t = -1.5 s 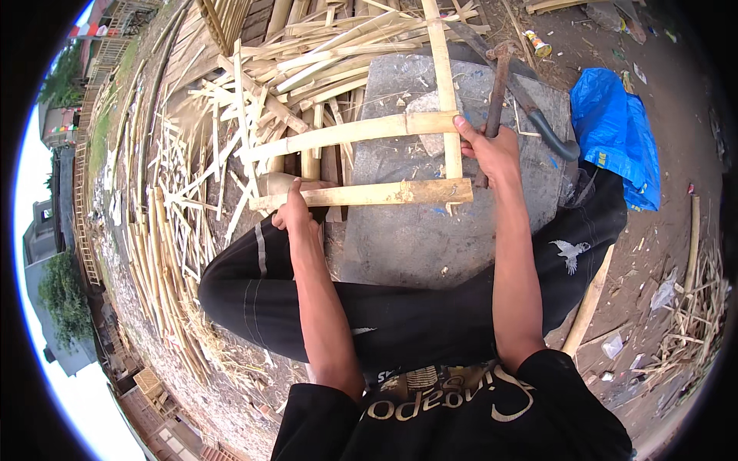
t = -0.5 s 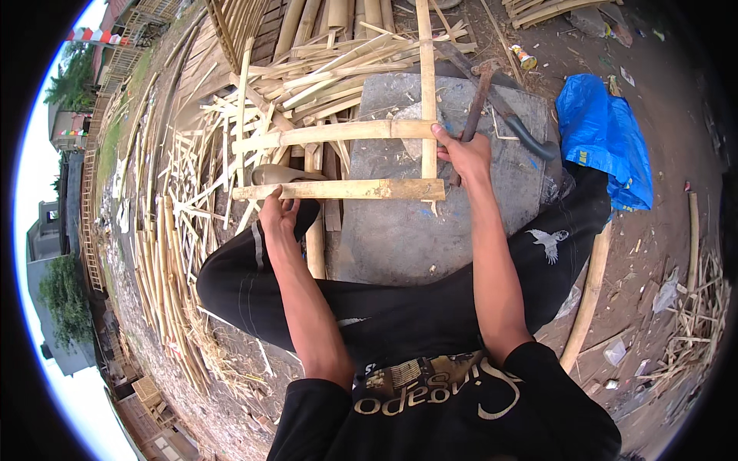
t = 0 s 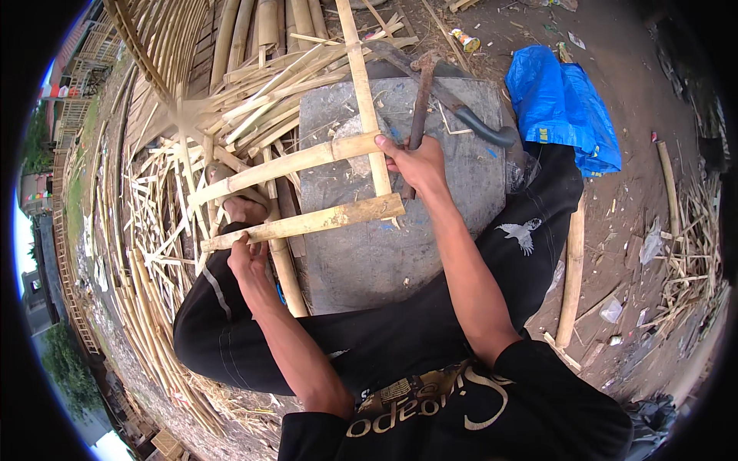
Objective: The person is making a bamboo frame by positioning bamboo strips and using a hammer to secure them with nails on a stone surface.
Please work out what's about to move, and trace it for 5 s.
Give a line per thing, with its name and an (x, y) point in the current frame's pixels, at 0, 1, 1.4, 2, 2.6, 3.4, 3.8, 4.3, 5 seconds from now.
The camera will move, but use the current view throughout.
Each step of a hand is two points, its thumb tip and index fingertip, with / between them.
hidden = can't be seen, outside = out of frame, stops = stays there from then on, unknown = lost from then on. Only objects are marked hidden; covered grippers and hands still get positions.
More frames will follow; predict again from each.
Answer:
bamboo strip frame: (283, 166) (288, 165) (298, 163) stops
rusty claw hammer: (420, 113) (420, 122) (446, 143) (427, 149) stops
small metal nail: hidden hidden hidden hidden hidden hidden hidden (515, 170) (378, 137)
left hand: (242, 232)/(242, 229) (342, 109)/(331, 95) (345, 111)/(330, 98) (345, 117)/(328, 107) (346, 117)/(333, 109) (347, 116)/(334, 114) (347, 114)/(331, 108) (348, 114)/(331, 110) (350, 115)/(337, 114)
right hand: (378, 139)/(395, 153) (384, 138)/(406, 152) (445, 186)/(462, 205) (525, 175)/(528, 176) (521, 192)/(518, 181) (529, 190)/(524, 188) (524, 193)/(520, 194) (521, 174)/(518, 169) (381, 137)/(382, 134)

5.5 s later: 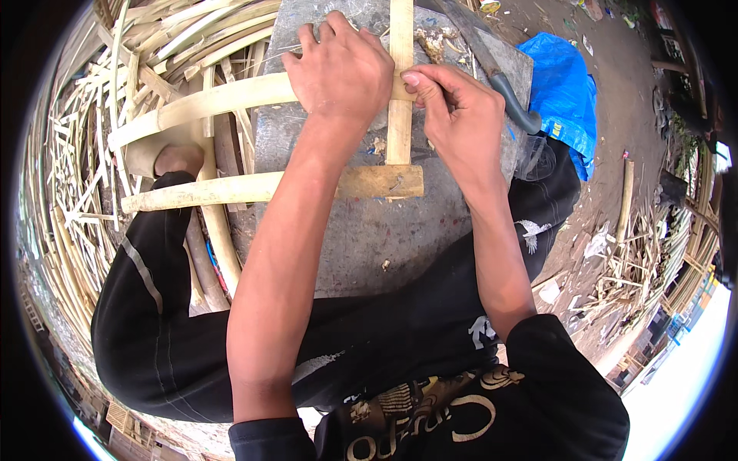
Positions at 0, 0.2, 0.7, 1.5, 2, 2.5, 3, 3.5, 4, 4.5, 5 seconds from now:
rusty claw hammer: (455, 109) (455, 109) (455, 109) (455, 109) (451, 114) (480, 100) (470, 99) (462, 97) (445, 99) stops
left hand: (366, 30)/(336, 27) (364, 31)/(336, 28) (368, 27)/(343, 11) (404, 84)/(406, 67) (404, 78)/(404, 66) (406, 78)/(406, 66) (402, 73)/(402, 64) (395, 59)/(396, 53) (388, 62)/(389, 55) (389, 70)/(392, 61) (388, 72)/(393, 62)
right hand: (412, 78)/(413, 73) (414, 77)/(414, 73) (408, 76)/(409, 71) (402, 86)/(407, 74) (445, 124)/(469, 116) (478, 118)/(482, 122) (473, 127)/(472, 134) (429, 106)/(447, 112) (406, 92)/(428, 98) stops

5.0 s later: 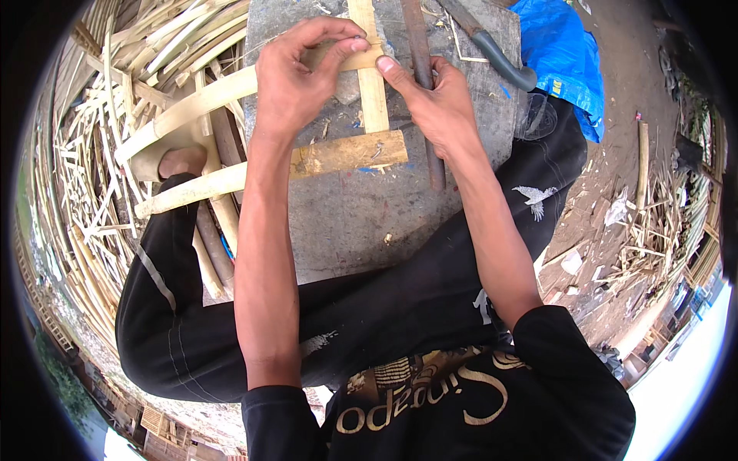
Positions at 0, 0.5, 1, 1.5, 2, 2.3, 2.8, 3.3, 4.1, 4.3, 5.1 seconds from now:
rusty claw hammer: (422, 67) (423, 66) (422, 66) (424, 65) (422, 66) (423, 64) (462, 112) (464, 112) (443, 122) (433, 122) (433, 117)
right hand: (377, 64)/(406, 71) (377, 64)/(408, 72) (378, 65)/(407, 73) (378, 64)/(409, 72) (379, 66)/(409, 77) (393, 60)/(411, 77) (477, 143)/(461, 183) (479, 146)/(461, 184) (464, 164)/(451, 203) (460, 163)/(446, 200) (463, 155)/(447, 197)

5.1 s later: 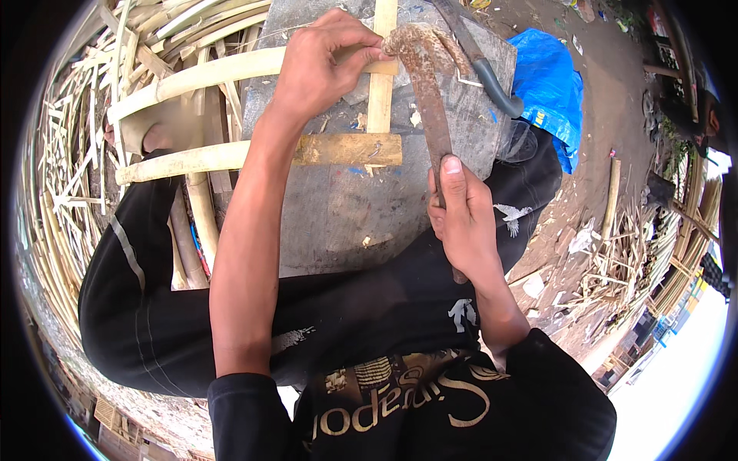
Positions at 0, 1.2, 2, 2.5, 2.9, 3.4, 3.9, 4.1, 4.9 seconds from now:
bamboo strip frame: (248, 65) (239, 67) (256, 68) (239, 67) (233, 71) (235, 71) (231, 69) (208, 83) (222, 73)
rusty claw hammer: (436, 127) (451, 129) (452, 124) (460, 124) (491, 122) (449, 131) (451, 124) (514, 115) (475, 112)
left hand: (382, 55)/(379, 44) (375, 59)/(379, 33) (363, 62)/(302, 71) (377, 57)/(299, 73) (370, 58)/(298, 69) (375, 56)/(303, 65) (375, 57)/(304, 61) (289, 42)/(287, 81) (357, 58)/(303, 75)
right hand: (459, 164)/(437, 201) (462, 167)/(440, 201) (465, 164)/(446, 200) (480, 162)/(455, 195) (498, 174)/(470, 210) (464, 165)/(453, 202) (468, 163)/(461, 200) (519, 176)/(488, 211) (490, 152)/(475, 196)

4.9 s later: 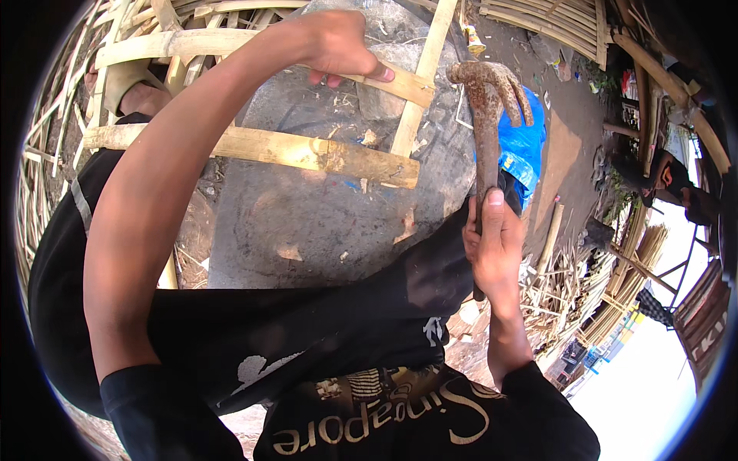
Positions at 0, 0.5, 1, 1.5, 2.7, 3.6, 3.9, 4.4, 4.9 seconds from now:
bamboo strip frame: (254, 43) (260, 43) (274, 55) (284, 16) (253, 40) (259, 34) stops
rusty claw hammer: (488, 156) (475, 159) (482, 167) (484, 162) (489, 103) (527, 118) (528, 114) (479, 120) (471, 121)
left hand: (393, 78)/(336, 76) (401, 80)/(340, 77) (404, 82)/(349, 69) (407, 45)/(340, 43) (392, 50)/(327, 48) (401, 50)/(336, 45) (400, 52)/(340, 46) (399, 49)/(338, 43) (397, 44)/(332, 48)
right hand: (495, 191)/(472, 224) (488, 189)/(464, 223) (486, 199)/(466, 231) (484, 198)/(464, 231) (497, 131)/(484, 164) (530, 149)/(496, 183) (530, 146)/(492, 174) (482, 152)/(471, 177) (476, 153)/(458, 176)

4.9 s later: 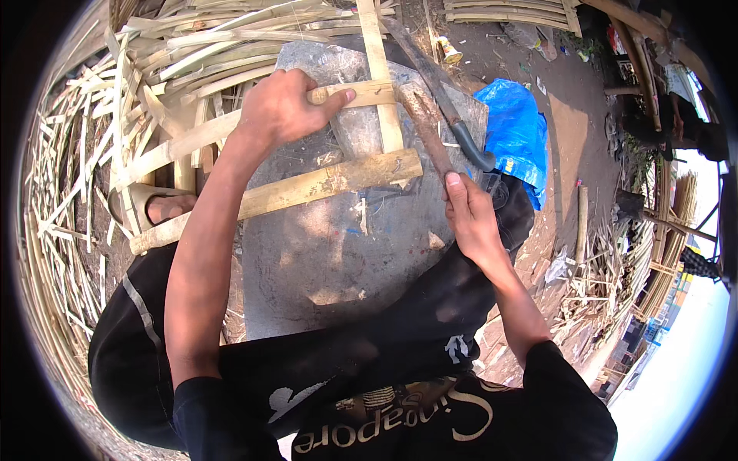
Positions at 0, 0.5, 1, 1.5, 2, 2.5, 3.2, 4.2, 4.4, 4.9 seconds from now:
bamboo strip frame: (236, 121) hidden (227, 21) (188, 112) (212, 97) (207, 175) (245, 188) (298, 176) (322, 169) (397, 80)
rusty claw hammer: (436, 150) (467, 188) (447, 182) (432, 179) (447, 180) stops
right hand: (456, 175)/(448, 201) (469, 206)/(450, 227) (451, 197)/(433, 217) (430, 196)/(425, 210) (467, 162)/(454, 153) (505, 136)/(483, 126) (413, 142)/(410, 139) (450, 140)/(444, 134) (476, 137)/(468, 132) (601, 87)/(574, 84)

